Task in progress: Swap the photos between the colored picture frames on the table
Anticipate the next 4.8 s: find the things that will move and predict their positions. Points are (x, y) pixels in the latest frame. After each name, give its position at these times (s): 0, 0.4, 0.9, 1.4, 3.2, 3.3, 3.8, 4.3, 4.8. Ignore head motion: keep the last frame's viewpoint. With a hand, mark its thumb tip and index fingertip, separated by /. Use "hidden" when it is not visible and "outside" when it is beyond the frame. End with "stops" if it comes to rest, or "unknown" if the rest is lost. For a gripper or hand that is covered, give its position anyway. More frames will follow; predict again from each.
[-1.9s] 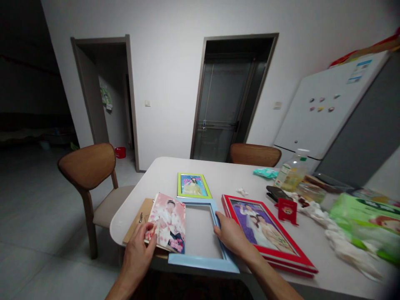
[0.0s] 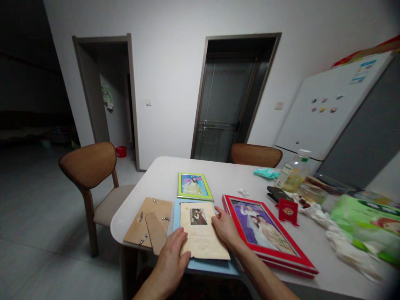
light blue picture frame: (201, 235) (201, 235) (201, 235) (201, 235) (199, 229) stops
larger brown backing board with stand: (151, 223) (151, 223) (151, 223) (153, 223) (198, 229) stops
left hand: (186, 253)/(189, 235) (189, 255)/(192, 239) (190, 251)/(195, 245) (140, 251)/(143, 228) (193, 272)/(191, 257) (193, 272)/(191, 257) (193, 271)/(192, 254) (189, 267)/(190, 252) (189, 268)/(189, 252)
right hand: (215, 217)/(212, 206) (214, 216)/(211, 208) (208, 220)/(209, 222) (157, 245)/(162, 234) unknown

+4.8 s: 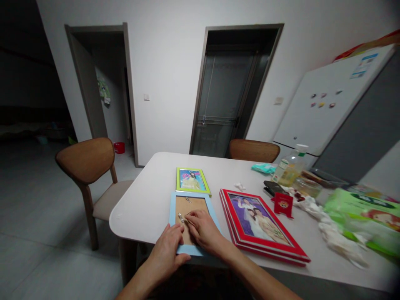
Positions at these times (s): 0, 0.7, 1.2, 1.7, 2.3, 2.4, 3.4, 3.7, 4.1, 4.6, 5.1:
light blue picture frame: (194, 222) (194, 223) (191, 224) (194, 226) (195, 227) (194, 227) (257, 207) (260, 216) (260, 210) stops
pink photo of a person in white: hidden hidden hidden hidden hidden hidden (257, 206) (260, 214) (257, 208) stops
lime green picture frame: (193, 181) (193, 181) (193, 181) (193, 181) (193, 181) (193, 181) (193, 181) (193, 181) (193, 181) (193, 181) (195, 212)
blue photo of a woman in a yellow dress: (193, 181) (193, 181) (193, 181) (193, 181) (193, 181) (193, 181) (193, 181) (193, 181) (193, 181) (193, 180) (195, 210)
left hand: (186, 259)/(187, 243) (186, 262)/(186, 244) (185, 262)/(185, 232) (186, 263)/(187, 234) (185, 267)/(189, 240) (191, 272)/(195, 246) (242, 225)/(232, 199) (248, 248)/(240, 218) (238, 237)/(238, 208) (183, 204)/(177, 195) (192, 253)/(196, 224)
right hand: (190, 225)/(184, 221) (187, 212)/(185, 212) (188, 199)/(190, 201) (189, 200)/(190, 201) (190, 196)/(191, 200) (191, 195)/(191, 198) (273, 207)/(268, 196) (278, 214)/(272, 205) (266, 199)/(263, 191) (190, 197)/(188, 189) (202, 231)/(194, 222)

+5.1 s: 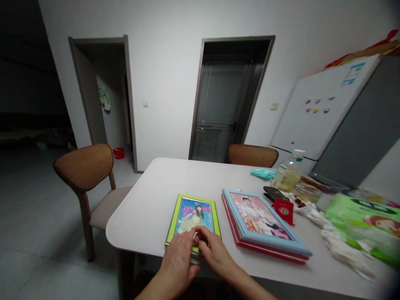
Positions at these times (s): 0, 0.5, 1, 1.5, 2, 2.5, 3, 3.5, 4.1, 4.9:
lime green picture frame: (194, 221) (193, 218) (187, 215) (190, 221) (191, 220) (193, 222) (192, 221) (190, 222) (194, 225) (199, 232)
smaller brown backing board with stand: hidden hidden (188, 214) (188, 220) (190, 219) (192, 221) (190, 221) (187, 221) (190, 224) (187, 214)
left hand: (191, 265)/(195, 233) (200, 247)/(203, 232) (173, 234)/(166, 217) (174, 250)/(173, 230) (179, 252)/(183, 240) (178, 251)/(183, 234) (178, 252)/(182, 231) (180, 255)/(183, 236) (184, 256)/(186, 238) (176, 225)/(176, 213)
right hand: (202, 241)/(193, 232) (226, 212)/(224, 203) (192, 232)/(191, 217) (195, 237)/(190, 227) (189, 236)/(187, 237) (208, 220)/(203, 218) (189, 215)/(186, 213) (183, 207)/(183, 208) (192, 209)/(192, 203) (192, 221)/(189, 210)

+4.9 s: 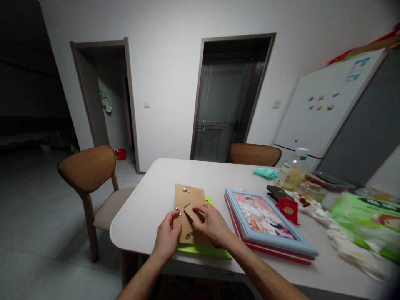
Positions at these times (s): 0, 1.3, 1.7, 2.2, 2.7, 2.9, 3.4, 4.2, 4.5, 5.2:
lime green picture frame: (202, 232) (198, 222) (199, 224) stops
blue photo of a woman in a yellow dress: hidden (192, 213) (168, 216) (173, 220) (175, 219) (173, 217) (179, 212) (201, 221) stops
smaller brown backing board with stand: (190, 214) (146, 220) stops
left hand: (180, 225)/(179, 213) (203, 233)/(211, 216) (153, 222)/(154, 209) (154, 231)/(157, 223) (173, 244)/(177, 226) (175, 246)/(179, 222) (175, 211)/(176, 203) (192, 247)/(195, 229) (194, 247)/(197, 233) (143, 253)/(149, 230)
right hand: (195, 221)/(192, 210) (209, 210)/(214, 196) (218, 218)/(218, 206) (218, 221)/(215, 212) (188, 218)/(187, 206) (186, 215)/(183, 205) (191, 211)/(188, 206) (213, 213)/(207, 210) (211, 216)/(213, 216) (159, 238)/(156, 221)

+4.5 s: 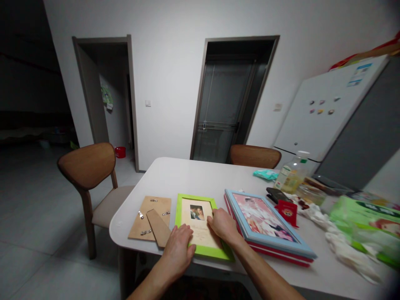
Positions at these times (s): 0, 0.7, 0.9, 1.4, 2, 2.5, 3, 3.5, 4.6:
smaller brown backing board with stand: (152, 219) (150, 218) (152, 214) (189, 201) (206, 223) (201, 223) (198, 221) stops
left hand: (193, 247)/(196, 233) (142, 251)/(148, 229) (148, 235)/(153, 221) (177, 226)/(189, 202) (202, 246)/(205, 233) (194, 261)/(194, 245) (189, 257)/(191, 243) (185, 254)/(188, 245) (183, 253)/(188, 240)
right hand: (211, 217)/(212, 216) (159, 237)/(156, 219) (168, 236)/(162, 221) (206, 220)/(201, 206) (220, 237)/(211, 229) (216, 239)/(209, 231) (202, 238)/(198, 239) (203, 245)/(193, 244) (186, 223)/(183, 227)

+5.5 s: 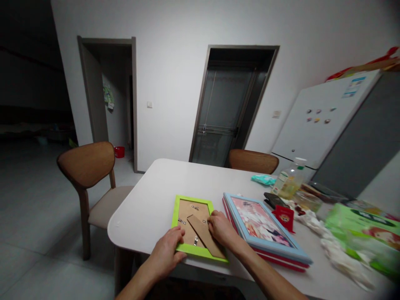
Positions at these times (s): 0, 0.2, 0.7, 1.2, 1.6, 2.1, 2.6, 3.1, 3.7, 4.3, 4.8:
light blue picture frame: (261, 223) (261, 223) (261, 223) (261, 223) (261, 223) (261, 223) (261, 223) (261, 223) (229, 213) (195, 192) (207, 201)
lime green picture frame: (197, 226) (196, 225) (197, 228) (198, 229) (200, 232) (221, 210) (267, 214) (267, 220) (228, 203) (196, 186) (209, 195)
blue photo of a woman in a yellow dress: hidden hidden hidden hidden hidden (225, 202) (267, 214) (267, 218) (228, 202) (196, 185) (209, 193)
stack of red picture frames: (261, 238) (261, 238) (261, 238) (261, 238) (261, 238) (261, 238) (261, 238) (261, 238) (228, 221) (195, 199) (207, 206)
left hand: (181, 255)/(186, 243) (183, 257)/(187, 242) (185, 261)/(188, 239) (183, 266)/(187, 242) (194, 269)/(199, 246) (233, 218)/(222, 209) (263, 230)/(249, 209) (258, 235)/(244, 211) (209, 223)/(210, 199) (177, 203)/(175, 185) (217, 174)/(198, 148)
right hand: (209, 220)/(207, 226) (201, 212)/(199, 215) (190, 205)/(188, 208) (193, 202)/(193, 202) (211, 205)/(208, 205) (227, 217)/(223, 208) (287, 214)/(280, 205) (286, 222)/(280, 212) (247, 213)/(240, 209) (214, 187)/(214, 183) (214, 173)/(224, 149)

